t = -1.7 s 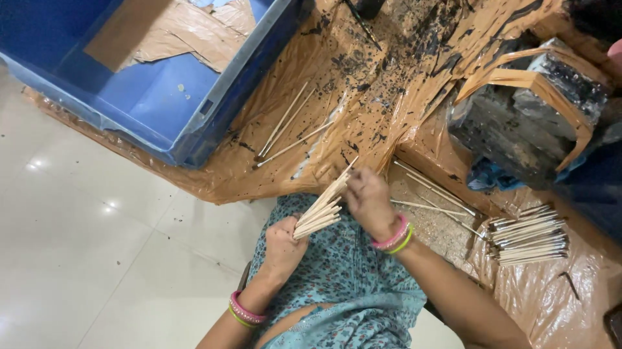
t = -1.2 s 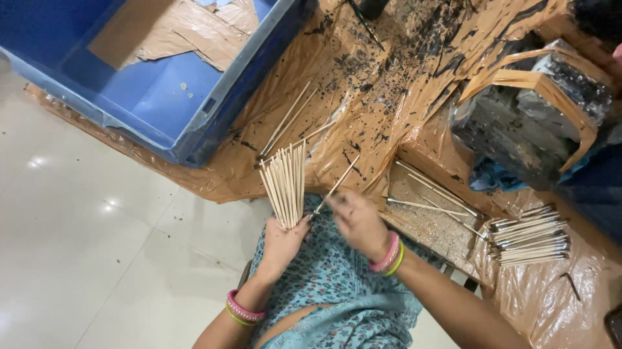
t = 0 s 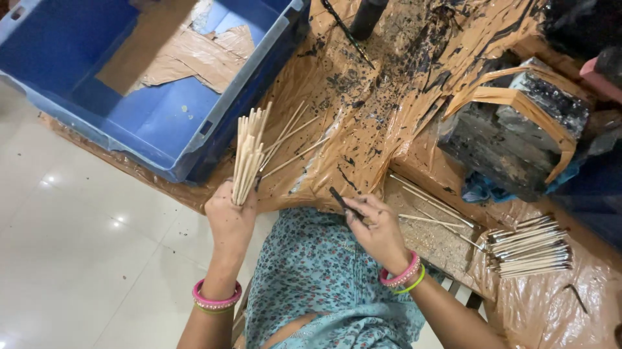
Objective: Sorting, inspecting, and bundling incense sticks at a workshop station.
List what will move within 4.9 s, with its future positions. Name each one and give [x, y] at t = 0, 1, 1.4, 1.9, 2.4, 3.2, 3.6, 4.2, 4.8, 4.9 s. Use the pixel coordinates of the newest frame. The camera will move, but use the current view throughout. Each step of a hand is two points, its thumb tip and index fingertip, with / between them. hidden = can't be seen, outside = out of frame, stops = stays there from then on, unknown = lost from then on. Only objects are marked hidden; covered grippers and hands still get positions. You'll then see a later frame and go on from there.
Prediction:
bundle of thin wooden sticks: [248, 160] [275, 197] [276, 201] [283, 207] [295, 209] [268, 201] [278, 200] [269, 198] stops
small black scraper blade: [342, 202] hidden hidden [334, 193] [320, 215] [312, 220] [316, 200] [311, 208] [306, 218] [315, 180]
thin wooden stick with dark tip: [263, 141] [277, 134] stops
thin wooden stick with dark tip: hidden [322, 194] [324, 193] [321, 197] [322, 194] [315, 195] [316, 192] [315, 191] [310, 191] [309, 198]
left hand: [255, 186]/[252, 184] [300, 226]/[303, 228] [299, 227]/[303, 231] [300, 228]/[301, 230] [300, 229]/[298, 224] [297, 221]/[298, 222] stops
right hand: [349, 217]/[344, 201] [334, 204]/[327, 190] [328, 223]/[318, 205] [332, 210]/[324, 196] [328, 214]/[320, 199] [321, 226]/[312, 209] [320, 218]/[313, 202] [315, 224]/[308, 206] [310, 211]/[302, 195] [312, 203]/[303, 186]

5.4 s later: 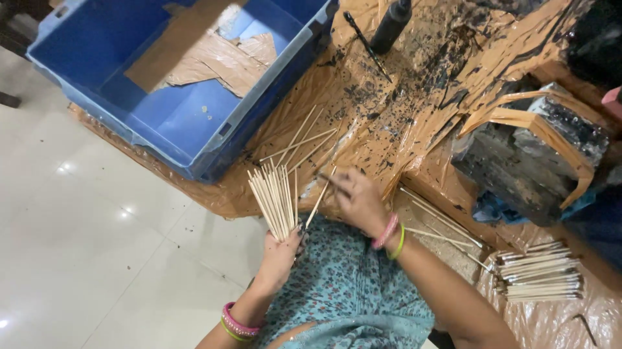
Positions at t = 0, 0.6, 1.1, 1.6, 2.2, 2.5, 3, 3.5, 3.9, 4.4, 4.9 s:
bundle of thin wooden sticks: [275, 205] [233, 176] [307, 211] [287, 199] [301, 206] [294, 201] [290, 200] [314, 208] [317, 213] [301, 206] [306, 208]
small black scraper blade: [332, 184] [350, 177] [345, 213] [343, 195] [347, 187] [346, 186] [352, 186] [337, 211] [338, 214] [342, 202] [346, 190]
thin wooden stick with dark tip: [320, 199] [303, 153] [303, 153] [303, 153] hidden hidden hidden hidden hidden hidden hidden
thin wooden stick with dark tip: hidden hidden [344, 215] [335, 199] [335, 197] [333, 196] [335, 198] [340, 195] [340, 193] [336, 200] [335, 199]
left hand: [299, 228]/[302, 232] [241, 200]/[234, 203] [315, 241]/[316, 241] [305, 228]/[308, 232] [314, 234]/[314, 241] [310, 228]/[311, 232] stops
right hand: [333, 198]/[324, 184] [354, 188]/[352, 175] [355, 217]/[349, 208] [345, 206]/[339, 192] [352, 197]/[346, 184] [353, 195]/[347, 181] [356, 194]/[351, 181] [344, 218]/[336, 202] [342, 214]/[337, 204] [342, 215]/[333, 198] [346, 206]/[338, 193]

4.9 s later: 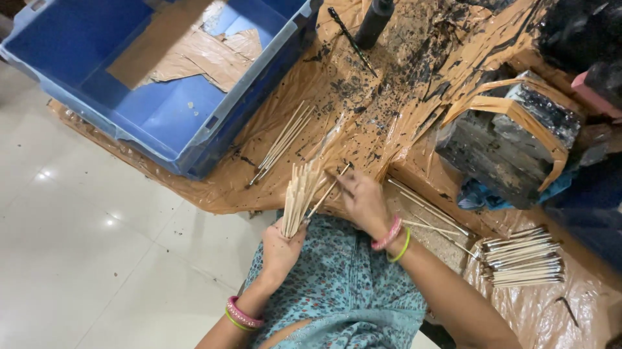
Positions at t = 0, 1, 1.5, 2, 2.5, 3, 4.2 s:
bundle of thin wooden sticks: [298, 202] [284, 193] [249, 152] [293, 198] [286, 199] [297, 201] [283, 199]
small black scraper blade: [338, 182] [348, 171] [347, 172] [345, 183] [346, 177] [332, 204] [343, 190]
thin wooden stick with dark tip: [328, 192] [326, 193] [302, 143] stops
left hand: [304, 223]/[301, 226] [302, 220]/[300, 228] [259, 182]/[258, 177] [306, 229]/[307, 235] [300, 224]/[301, 233] [306, 225]/[305, 227] [302, 223]/[303, 234]
right hand: [338, 198]/[331, 186] [340, 194]/[332, 179] [351, 182]/[348, 169] [347, 192]/[342, 182] [348, 186]/[345, 175] [334, 212]/[327, 195] [337, 206]/[331, 190]

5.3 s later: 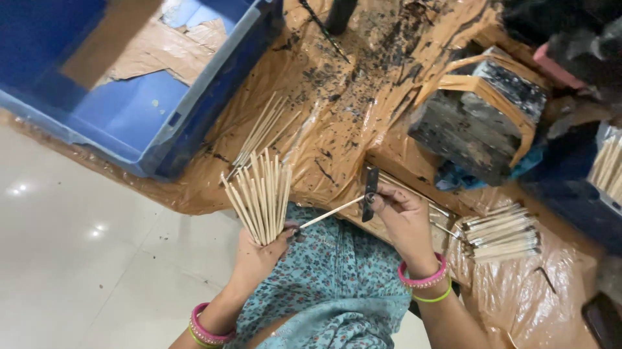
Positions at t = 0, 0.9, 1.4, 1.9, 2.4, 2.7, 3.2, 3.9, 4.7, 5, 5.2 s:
bundle of thin wooden sticks: [260, 202] [252, 202] [273, 209] [250, 197] [254, 199] [253, 199] [225, 155] [260, 203] [282, 213] [289, 213] [284, 212]
small black scraper blade: [370, 193] [300, 180] [289, 211] [301, 178] [295, 208] [289, 214] [309, 170] [316, 175] [309, 198] [309, 185] [303, 206]
thin wooden stick with dark tip: [331, 212] [296, 188] [300, 186] [298, 185] [301, 185] [302, 186] [257, 146] hidden hidden hidden hidden
left hand: [289, 232]/[295, 226] [276, 222]/[275, 226] [278, 227]/[277, 227] [278, 221]/[282, 230] [277, 220]/[279, 230] [278, 220]/[279, 231] [240, 185]/[241, 184] [279, 228]/[286, 220] [283, 229]/[282, 230] [284, 233]/[282, 236] [283, 230]/[282, 230]
right hand: [374, 200]/[371, 187] [302, 198]/[293, 187] [302, 214]/[287, 200] [308, 200]/[296, 187] [302, 209]/[290, 196] [302, 212]/[289, 199] [315, 182]/[308, 167] [318, 183]/[313, 174] [311, 203]/[302, 190] [314, 196]/[304, 183] [309, 211]/[295, 201]

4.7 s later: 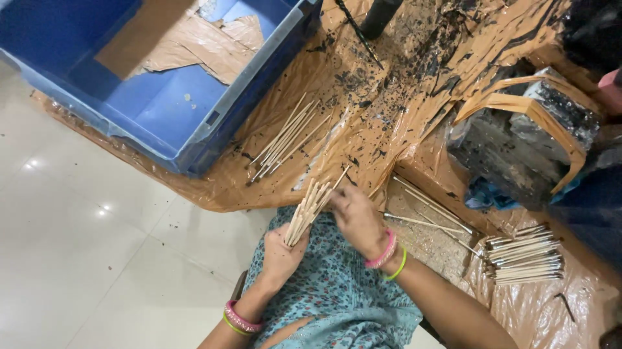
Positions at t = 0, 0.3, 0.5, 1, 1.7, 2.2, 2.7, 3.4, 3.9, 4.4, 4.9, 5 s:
bundle of thin wooden sticks: [306, 213] [313, 214] [308, 212] [291, 202] [283, 194] [277, 191] [277, 192] [258, 169] [295, 203] [282, 201] [305, 216] [306, 214]
small black scraper blade: [335, 201] [337, 188] [330, 209] [333, 205] [322, 216] [329, 205] [346, 174] [355, 187] [353, 187] [324, 210] [338, 192] [325, 213]
thin wooden stick with dark tip: [331, 191] [334, 190] [335, 189] [332, 196] [333, 191] [332, 190] [328, 192] [293, 155] [263, 122] stops
thin wooden stick with dark tip: hidden hidden hidden hidden hidden hidden hidden [291, 168] [335, 203] [324, 196] [329, 190] [328, 192]
left hand: [306, 229]/[304, 230] [307, 233]/[304, 236] [306, 231]/[305, 231] [307, 226]/[304, 235] [305, 220]/[304, 232] [304, 219]/[306, 225] [302, 220]/[303, 227] [282, 199]/[287, 196] [304, 232]/[306, 236] [298, 227]/[296, 237] [300, 232]/[298, 234] [299, 234]/[299, 231]
right hand: [337, 206]/[329, 192] [340, 199]/[332, 185] [334, 215]/[322, 203] [339, 208]/[332, 192] [332, 218]/[325, 203] [332, 210]/[327, 193] [340, 199]/[334, 184] [359, 197]/[356, 183] [358, 192]/[354, 181] [330, 216]/[320, 201] [335, 201]/[330, 188] [331, 219]/[320, 205]

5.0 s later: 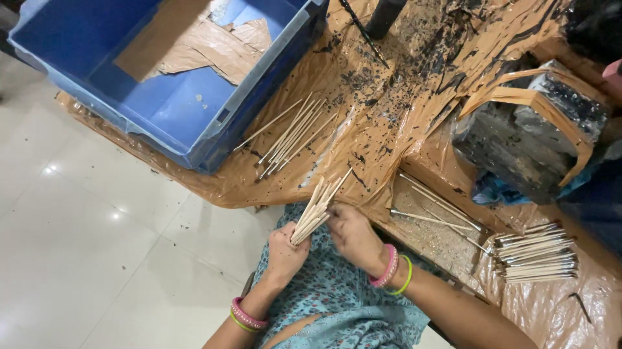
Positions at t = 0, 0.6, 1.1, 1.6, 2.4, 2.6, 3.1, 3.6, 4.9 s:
bundle of thin wooden sticks: [313, 214] [286, 196] [294, 198] [295, 196] [281, 193] [294, 199] [307, 210] [233, 166] [300, 120]
small black scraper blade: [331, 212] [334, 206] [345, 190] [328, 212] [325, 213] [342, 179] [337, 208] [359, 179] [357, 161]
left hand: [306, 234]/[306, 231] [308, 222]/[309, 236] [310, 225]/[310, 233] [308, 225]/[308, 233] [306, 219]/[307, 224] [308, 224]/[309, 229] [308, 228]/[307, 232] [261, 186]/[261, 180] [286, 151]/[276, 146]
right hand: [337, 219]/[326, 205] [339, 212]/[331, 196] [342, 209]/[334, 193] [338, 220]/[329, 202] [332, 218]/[325, 201] [342, 196]/[336, 182] [338, 218]/[330, 203] [365, 190]/[362, 178] [363, 166]/[355, 158]

